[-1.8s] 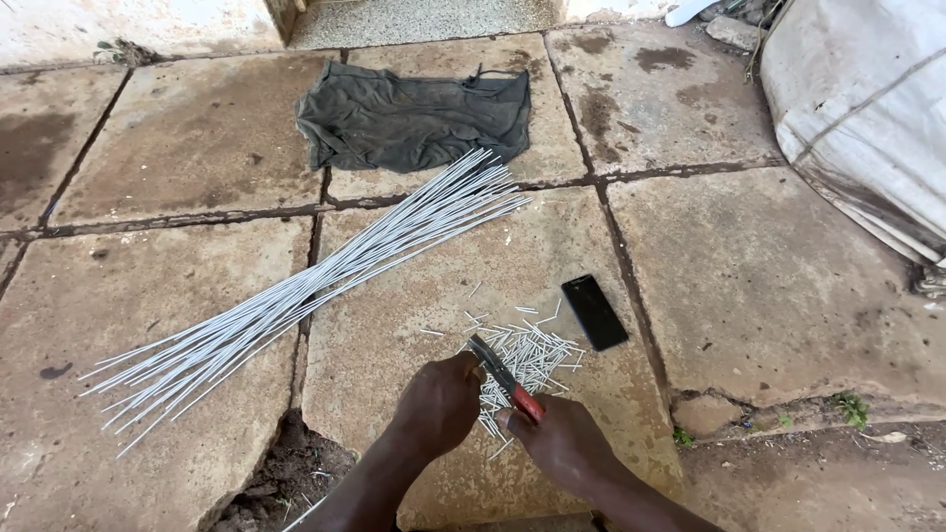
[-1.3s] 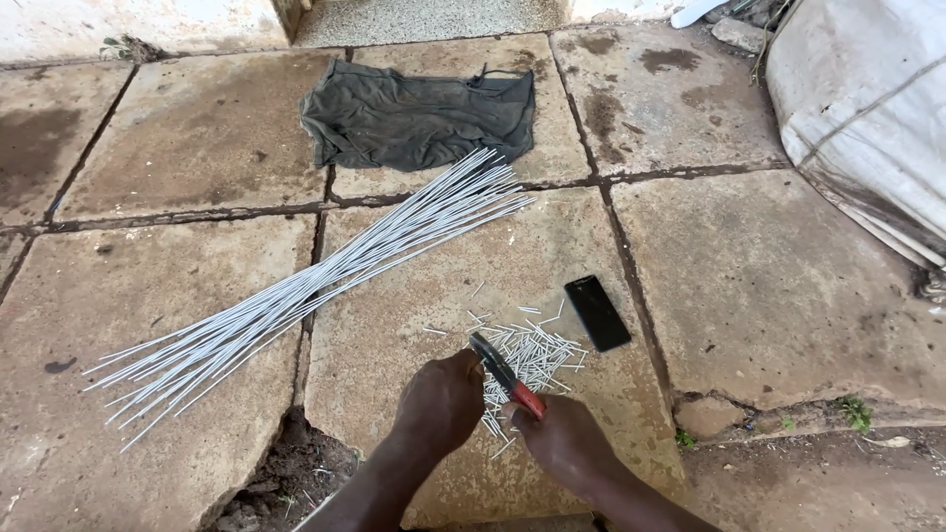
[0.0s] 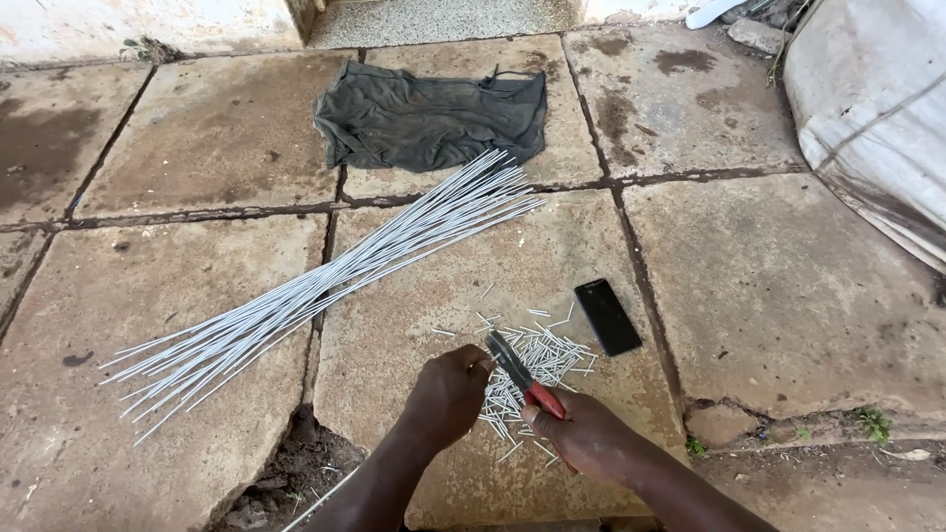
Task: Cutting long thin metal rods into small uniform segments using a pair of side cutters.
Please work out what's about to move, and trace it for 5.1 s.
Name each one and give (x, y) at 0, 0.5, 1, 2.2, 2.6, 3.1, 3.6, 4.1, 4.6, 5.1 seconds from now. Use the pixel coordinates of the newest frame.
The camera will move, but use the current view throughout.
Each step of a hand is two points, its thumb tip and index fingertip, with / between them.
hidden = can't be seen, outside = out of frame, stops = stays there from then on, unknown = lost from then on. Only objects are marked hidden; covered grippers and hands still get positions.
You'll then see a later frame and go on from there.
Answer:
red-handled cutting pliers: (525, 380) (523, 382) (523, 380) (527, 371) (522, 375) (522, 376) (521, 379) (522, 382) (525, 372) (542, 355)
single long thin metal rod: (331, 494) (330, 495) (329, 507) (321, 492) (314, 509) outside outside (330, 503) (320, 466) (317, 482)
right hand: (522, 409)/(522, 419) (519, 412)/(521, 422) (513, 417)/(529, 445) (521, 400)/(521, 389) (517, 405)/(511, 401) (516, 408)/(517, 411) (517, 411)/(515, 415) (511, 406)/(538, 444) (518, 392)/(519, 438) (535, 377)/(553, 414)

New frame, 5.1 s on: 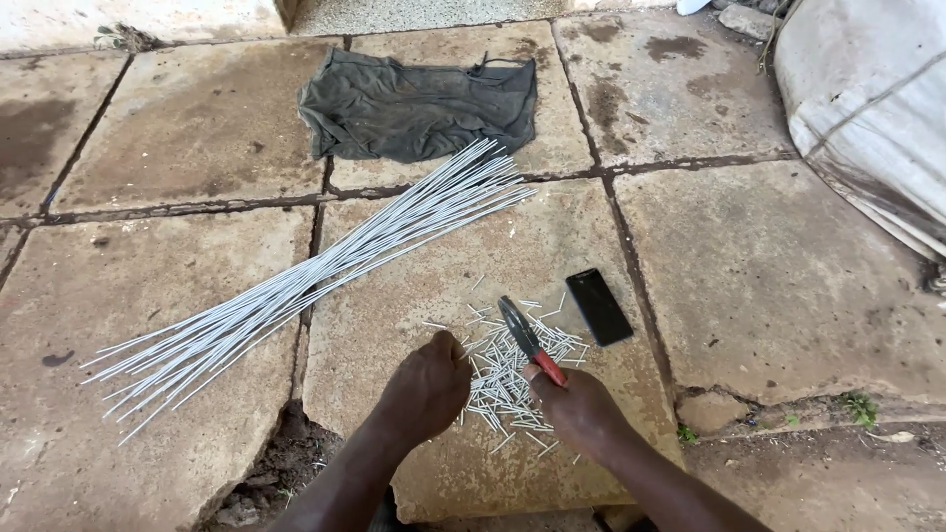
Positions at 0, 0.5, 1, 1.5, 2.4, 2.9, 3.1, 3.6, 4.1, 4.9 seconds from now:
red-handled cutting pliers: (532, 347) (525, 362) (512, 371) (502, 374) (508, 374) (528, 356) (528, 347) (522, 358) (508, 368) (508, 370)
single long thin metal rod: (304, 480) (302, 496) (301, 509) (291, 527) (317, 493) (294, 482) (298, 473) (303, 484) (320, 483) (349, 457)
left hand: (461, 354)/(461, 370) (464, 355)/(478, 369) (466, 358)/(480, 375) (473, 353)/(474, 380) (472, 360)/(483, 376) (473, 352)/(468, 380) (479, 348)/(477, 374) (466, 346)/(473, 368) (472, 353)/(472, 382) (475, 351)/(474, 384)
right hand: (526, 370)/(544, 406) (518, 384)/(514, 409) (511, 398)/(506, 408) (499, 404)/(501, 385) (500, 405)/(519, 437) (512, 390)/(539, 427) (514, 384)/(517, 419) (518, 389)/(509, 391) (506, 401)/(502, 403) (503, 402)/(512, 419)

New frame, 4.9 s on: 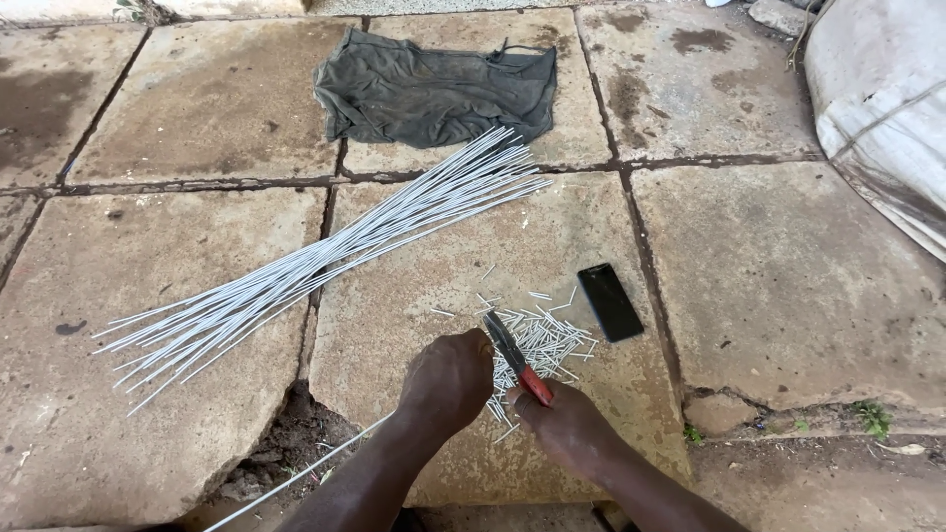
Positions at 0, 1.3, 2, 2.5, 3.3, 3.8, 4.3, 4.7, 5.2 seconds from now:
red-handled cutting pliers: (517, 361) (530, 356) (519, 365) (519, 360) (550, 340) (533, 355) (525, 364) (527, 363) (528, 350)
single long thin metal rod: (355, 439) (295, 499) (286, 501) (285, 506) (298, 448) (303, 464) (311, 463) (318, 445) (326, 407)
right hand: (510, 393)/(519, 410) (524, 389)/(515, 391) (514, 399)/(516, 406) (511, 388)/(517, 411) (543, 364)/(523, 376) (525, 389)/(527, 398) (521, 399)/(522, 406) (525, 396)/(527, 400) (520, 383)/(545, 427)

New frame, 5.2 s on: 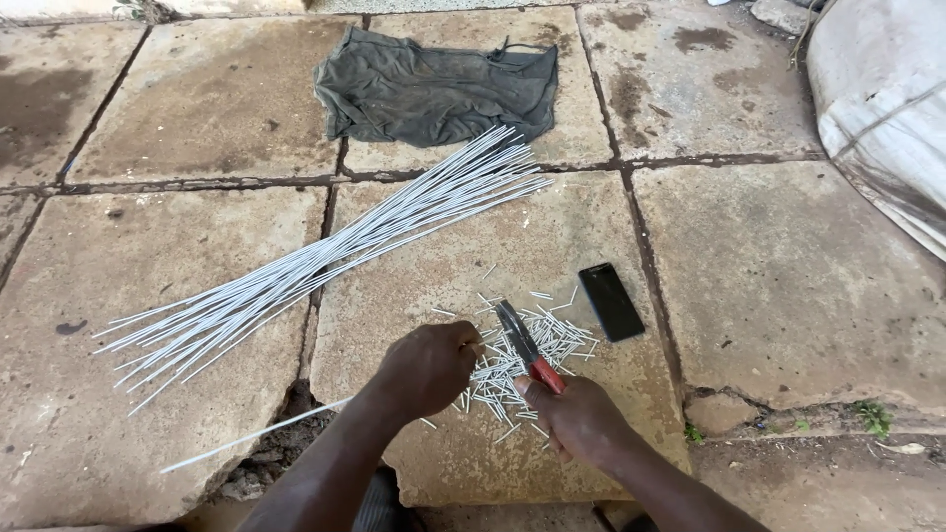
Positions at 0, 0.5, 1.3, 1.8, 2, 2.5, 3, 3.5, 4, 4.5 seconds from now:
red-handled cutting pliers: (528, 350) (539, 343) (518, 362) (522, 359) (522, 354) (534, 340) (529, 353) (520, 361) stops
single long thin metal rod: (325, 408) (321, 414) (328, 441) (335, 437) (337, 434) (329, 445) (330, 432) (333, 438) (329, 453) (340, 436)
left hand: (479, 340)/(476, 361) (473, 334)/(482, 355) (480, 344)/(477, 372) (486, 343)/(488, 368) (486, 341)/(484, 368) (497, 327)/(492, 351) (472, 337)/(485, 355) (477, 343)/(468, 372) stops
right hand: (520, 383)/(545, 427) (535, 370)/(523, 392) (511, 396)/(518, 403) (514, 389)/(528, 413) (513, 381)/(539, 414) (521, 374)/(527, 412) (526, 387)/(514, 382) (516, 396)/(517, 398) (513, 399)/(517, 403) (514, 399)/(516, 409)

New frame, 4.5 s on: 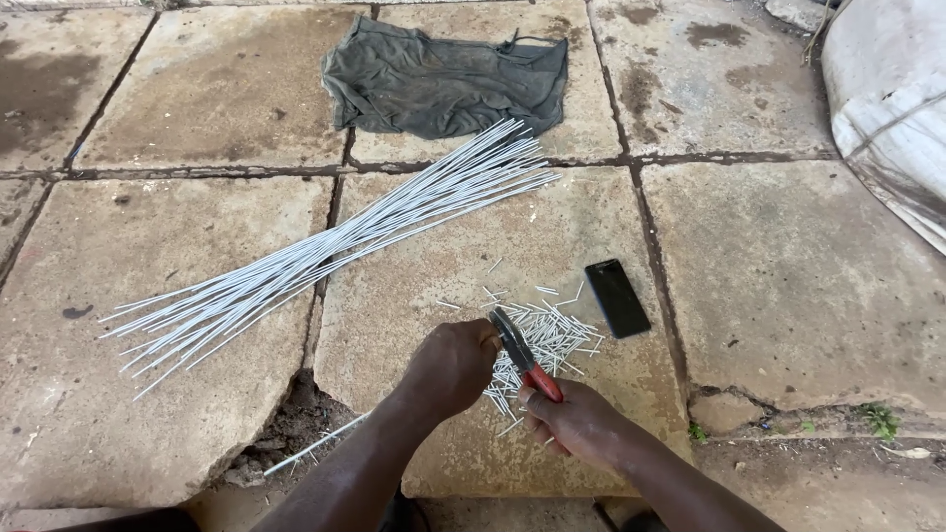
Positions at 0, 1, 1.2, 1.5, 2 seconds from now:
red-handled cutting pliers: (525, 359) (534, 348) (536, 340) (543, 349) (524, 357)
single long thin metal rod: (346, 426) (354, 427) (505, 324) (321, 439) (336, 423)
left hand: (491, 337)/(485, 367) (503, 328)/(495, 355) (501, 327)/(500, 355) (484, 329)/(480, 350) (477, 334)/(488, 349)
right hand: (520, 393)/(521, 403) (519, 376)/(535, 418) (526, 370)/(523, 411) (538, 382)/(530, 386) (523, 393)/(520, 393)

